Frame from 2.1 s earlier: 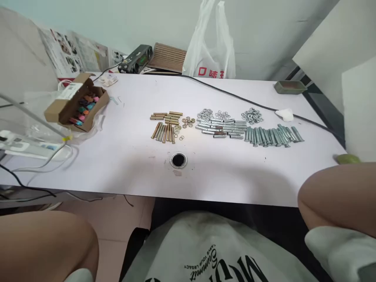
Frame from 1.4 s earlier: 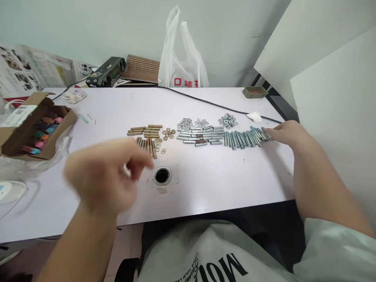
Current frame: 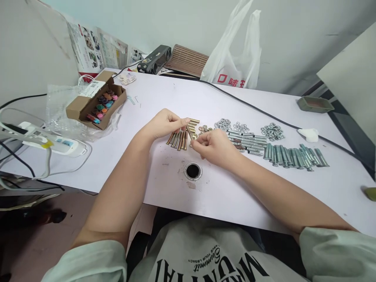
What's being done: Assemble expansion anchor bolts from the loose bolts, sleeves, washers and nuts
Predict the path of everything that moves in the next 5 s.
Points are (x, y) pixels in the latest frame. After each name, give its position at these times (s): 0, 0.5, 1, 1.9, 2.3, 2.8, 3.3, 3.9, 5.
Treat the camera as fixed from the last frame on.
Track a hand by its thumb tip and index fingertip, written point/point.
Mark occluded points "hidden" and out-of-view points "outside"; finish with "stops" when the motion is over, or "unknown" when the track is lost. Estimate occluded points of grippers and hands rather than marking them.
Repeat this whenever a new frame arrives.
brass anchor bolt with sleeve: (184, 124) (186, 126) (188, 129) (191, 129) stops
brass flat washer: hidden hidden hidden hidden hidden (192, 140) (194, 131) (192, 128) (191, 132)
left hand: (191, 123)/(183, 133) (190, 131)/(191, 133) (186, 136)/(186, 139) (192, 139)/(185, 141) (190, 140)/(186, 140) (188, 142)/(188, 142) (191, 141)/(187, 141) stops
right hand: (194, 144)/(202, 157) (200, 129)/(199, 134) (193, 134)/(194, 135) (200, 120)/(196, 123) (197, 125)/(193, 118) (192, 147)/(192, 149) (193, 133)/(196, 138) (192, 126)/(193, 130) (197, 138)/(206, 145)

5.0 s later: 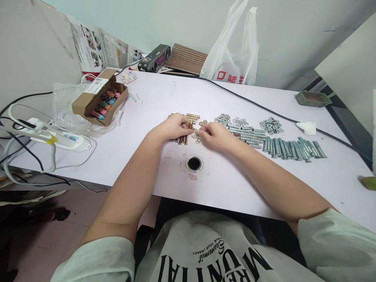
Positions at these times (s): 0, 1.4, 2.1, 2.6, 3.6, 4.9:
brass spring washer: hidden hidden hidden (204, 132) (190, 121) (190, 123)
right hand: (197, 131)/(206, 138) (199, 127)/(204, 132) (203, 142)/(205, 141) (203, 135)/(207, 137) (189, 118)/(190, 121) (201, 130)/(201, 130)

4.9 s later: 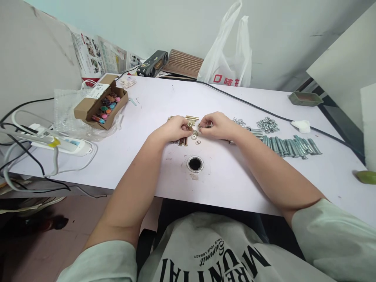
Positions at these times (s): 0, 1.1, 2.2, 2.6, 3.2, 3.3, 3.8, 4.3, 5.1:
brass anchor bolt with sleeve: (190, 126) (190, 126) (190, 125) (189, 127) (189, 128) (188, 128) (175, 107) (131, 115) (124, 117)
brass hex nut: (199, 126) (191, 122) (191, 122) (191, 125) (189, 127) (189, 128) (173, 102) (132, 112) (126, 111)
brass flat washer: (190, 125) hidden hidden hidden hidden hidden (174, 104) hidden hidden
left hand: (193, 135)/(191, 134) (193, 135)/(189, 135) (193, 136)/(192, 135) (193, 136)/(186, 134) (193, 135)/(188, 134) (192, 135)/(187, 134) (182, 115)/(180, 117) (135, 116)/(130, 117) (168, 131)/(166, 132)
right hand: (201, 130)/(201, 130) (193, 126)/(189, 124) (192, 124)/(193, 127) (199, 115)/(194, 126) (209, 110)/(206, 134) (202, 116)/(199, 129) (198, 122)/(198, 126) (194, 133)/(192, 135) (193, 137)/(193, 137)

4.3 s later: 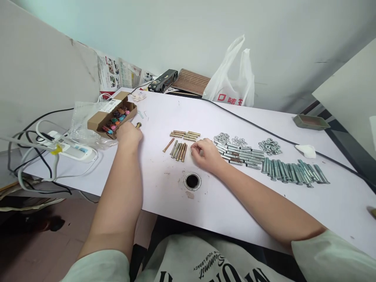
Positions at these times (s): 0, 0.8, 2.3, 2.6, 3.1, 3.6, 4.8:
copper-toned anchor bolt: (169, 145) (171, 142) (191, 144) (188, 142) (191, 143) (188, 144) (189, 147)
left hand: (141, 129)/(137, 128) (170, 146)/(167, 146) (193, 151)/(195, 149) (189, 149)/(191, 150) (192, 152)/(190, 153) stops
right hand: (194, 150)/(192, 152) (193, 153)/(194, 153) (198, 151)/(203, 154) (194, 141)/(195, 144) (194, 138)/(195, 140) (196, 135)/(195, 137) (197, 147)/(206, 152)

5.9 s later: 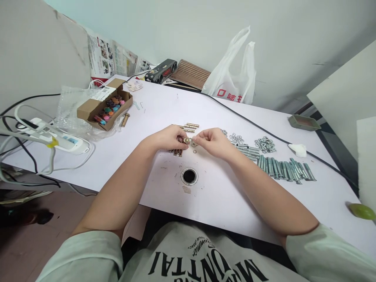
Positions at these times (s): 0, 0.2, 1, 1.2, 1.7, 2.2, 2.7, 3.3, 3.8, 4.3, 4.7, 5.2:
copper-toned anchor bolt: (186, 141) (186, 141) (183, 140) (184, 140) (185, 139) (185, 140) (184, 139) (183, 140) (181, 139) (131, 117) stops
brass hex nut: hidden hidden hidden (198, 137) (186, 136) (186, 138) (185, 138) (184, 140) (181, 138) (131, 116) (133, 115) (136, 113)
brass spring washer: (193, 139) (188, 136) (184, 140) (185, 139) hidden hidden hidden hidden hidden hidden hidden hidden
right hand: (192, 140)/(199, 147) (188, 134)/(195, 142) (203, 135)/(204, 134) (199, 138)/(201, 138) (190, 139)/(187, 138) (186, 146)/(188, 140) (204, 126)/(203, 149) (209, 126)/(209, 152) (212, 124)/(204, 147) (196, 138)/(194, 138) (198, 134)/(195, 133) (192, 133)/(193, 135)

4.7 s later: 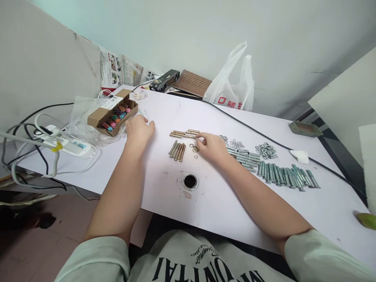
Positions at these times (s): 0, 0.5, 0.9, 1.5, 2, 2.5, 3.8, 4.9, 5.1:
brass threaded bolt: (173, 147) (173, 147) (171, 138) (181, 130) (171, 141) hidden (193, 140) (191, 144) (192, 144)
left hand: (152, 124)/(149, 124) (173, 149)/(169, 150) (170, 141)/(166, 145) (186, 126)/(185, 133) (175, 149)/(170, 147) (198, 157)/(191, 159) (191, 147)/(189, 152) (193, 150)/(192, 150) (192, 150)/(193, 149)
right hand: (199, 140)/(196, 139) (194, 139)/(195, 141) (199, 137)/(198, 137) (200, 151)/(207, 157) (200, 149)/(207, 156) (208, 136)/(212, 147) (195, 139)/(197, 144) (198, 148)/(199, 148) (198, 147)/(199, 150)

